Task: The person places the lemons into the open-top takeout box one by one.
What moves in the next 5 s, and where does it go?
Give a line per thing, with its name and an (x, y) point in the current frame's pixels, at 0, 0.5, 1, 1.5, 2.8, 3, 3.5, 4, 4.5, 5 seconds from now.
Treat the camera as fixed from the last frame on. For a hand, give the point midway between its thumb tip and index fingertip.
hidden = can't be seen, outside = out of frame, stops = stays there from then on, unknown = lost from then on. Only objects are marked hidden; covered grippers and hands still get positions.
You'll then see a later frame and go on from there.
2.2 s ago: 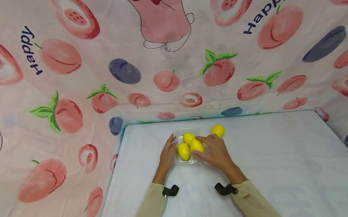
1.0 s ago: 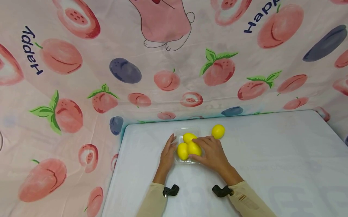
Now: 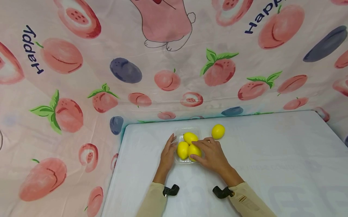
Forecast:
right hand: (192, 150) (193, 151) (193, 150) (194, 149) (208, 135) (212, 131) (221, 125) (223, 123) (220, 125) (218, 127)

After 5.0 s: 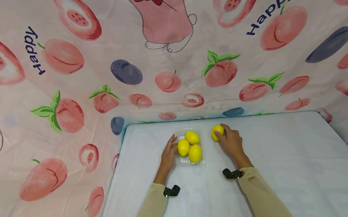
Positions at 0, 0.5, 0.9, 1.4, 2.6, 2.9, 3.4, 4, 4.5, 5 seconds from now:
yellow lemon: (218, 133) (218, 134) (216, 135) (213, 135) (199, 141) (196, 144) (189, 149) (185, 154) stops
right hand: (219, 128) (218, 129) (217, 130) (213, 129) (198, 137) (194, 140) (188, 146) (184, 154) (183, 155) (182, 156)

